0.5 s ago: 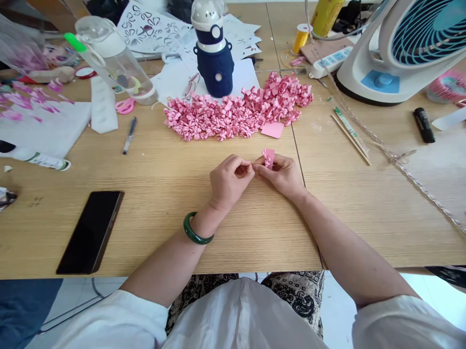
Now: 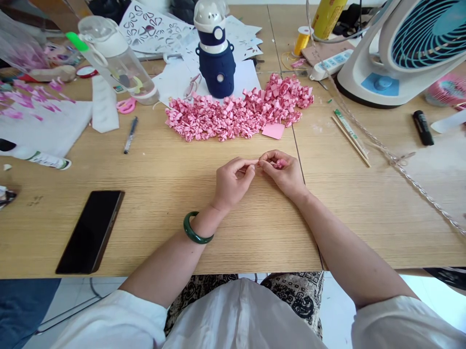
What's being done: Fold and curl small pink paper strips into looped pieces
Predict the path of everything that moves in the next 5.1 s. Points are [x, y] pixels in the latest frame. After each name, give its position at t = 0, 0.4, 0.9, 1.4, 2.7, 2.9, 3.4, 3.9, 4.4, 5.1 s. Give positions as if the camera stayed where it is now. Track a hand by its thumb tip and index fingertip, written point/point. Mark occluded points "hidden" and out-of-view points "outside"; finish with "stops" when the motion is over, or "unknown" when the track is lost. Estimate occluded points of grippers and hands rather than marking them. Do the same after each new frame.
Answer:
small pink paper strip: [278, 164] [276, 165] [277, 167] [276, 161] [277, 168] [278, 166] [275, 165] [263, 154] [267, 155] [271, 158]

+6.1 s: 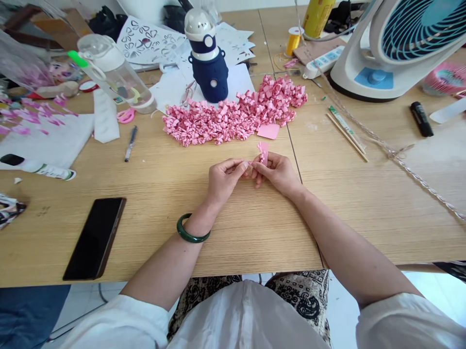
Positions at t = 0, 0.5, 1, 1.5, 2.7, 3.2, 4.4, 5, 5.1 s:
small pink paper strip: [262, 155] [264, 154] [265, 154] [262, 156] [263, 154] [262, 154] [254, 157] stops
left hand: [249, 162]/[251, 164] [250, 164]/[250, 162] [248, 160]/[249, 160] [253, 164]/[253, 164] [254, 163]/[254, 163] [254, 163]/[253, 165] [253, 166]/[243, 171] [252, 164]/[243, 170] [249, 159]/[245, 167]
right hand: [249, 163]/[254, 168] [251, 160]/[256, 167] [252, 160]/[256, 167] [250, 163]/[254, 169] [250, 161]/[256, 168] [249, 161]/[256, 169] [256, 152]/[255, 169] [251, 159]/[255, 168] [252, 157]/[256, 167]

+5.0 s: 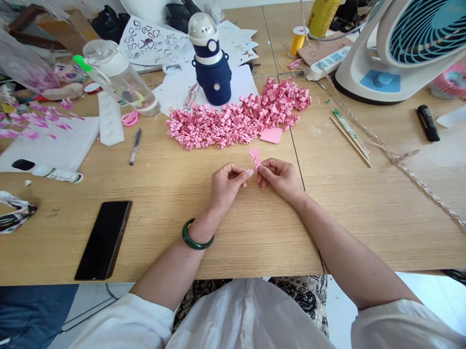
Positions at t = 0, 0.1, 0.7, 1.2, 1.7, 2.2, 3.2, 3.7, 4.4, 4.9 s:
left hand: [255, 170]/[246, 175] [252, 165]/[247, 172] [251, 165]/[251, 168] [252, 167]/[248, 173] [254, 169]/[244, 178] [244, 159]/[248, 170] [255, 171]/[247, 176] [248, 162]/[251, 169] [250, 169]/[253, 167] [252, 173]/[252, 173]

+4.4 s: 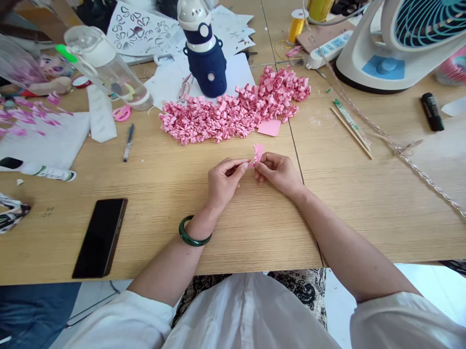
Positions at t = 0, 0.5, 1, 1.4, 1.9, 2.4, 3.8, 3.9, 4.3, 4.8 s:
small pink paper strip: [257, 155] [255, 156] [254, 155] [257, 152] [255, 154] [248, 158] [253, 158] [259, 152] [257, 153] [264, 153]
left hand: [247, 163]/[251, 161] [249, 167]/[249, 168] [251, 165]/[248, 167] [249, 160]/[247, 163] [252, 164]/[250, 165] [253, 169]/[247, 172] [256, 172]/[247, 162] [255, 169]/[247, 154] [250, 162]/[249, 166] [252, 161]/[252, 167]
right hand: [248, 163]/[256, 168] [247, 164]/[255, 169] [248, 163]/[255, 168] [250, 158]/[257, 165] [248, 162]/[255, 167] [249, 167]/[252, 169] [253, 165]/[256, 168] [257, 158]/[260, 164] [258, 155]/[259, 164] [251, 163]/[259, 166]

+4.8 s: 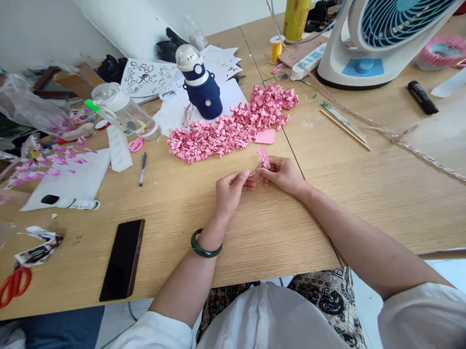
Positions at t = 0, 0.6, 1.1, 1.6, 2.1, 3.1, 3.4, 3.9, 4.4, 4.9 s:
small pink paper strip: [263, 160] [267, 165] [267, 165] [273, 165] [273, 166] [273, 166] [273, 167] [273, 166] stops
left hand: [252, 169]/[254, 175] [254, 173]/[253, 177] [253, 176]/[252, 177] [255, 173]/[253, 176] [257, 174]/[251, 178] [254, 172]/[252, 174] [255, 174]/[253, 176] [256, 173]/[252, 176] [257, 173]/[251, 177] [235, 171]/[232, 183]

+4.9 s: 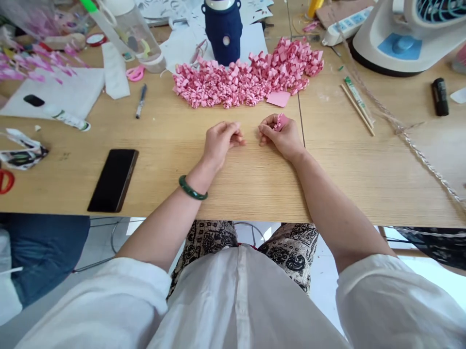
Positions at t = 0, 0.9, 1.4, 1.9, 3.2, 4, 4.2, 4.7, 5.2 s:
small pink paper strip: [279, 123] [304, 166] [312, 161] [313, 165] [295, 169] [270, 134] [272, 135] [280, 128] [280, 130]
left hand: [242, 120]/[236, 134] [184, 192]/[188, 200] [184, 196]/[187, 205] [186, 193]/[189, 203] [186, 190]/[191, 197] [246, 136]/[250, 137] [253, 133]/[255, 137] [261, 125]/[260, 133] [259, 126]/[261, 135]
right hand: [253, 123]/[262, 128] [281, 160]/[284, 164] [289, 154]/[291, 160] [288, 158]/[293, 161] [273, 164]/[276, 169] [247, 136]/[254, 143] [248, 132]/[257, 140] [256, 126]/[263, 136] [258, 126]/[264, 136]

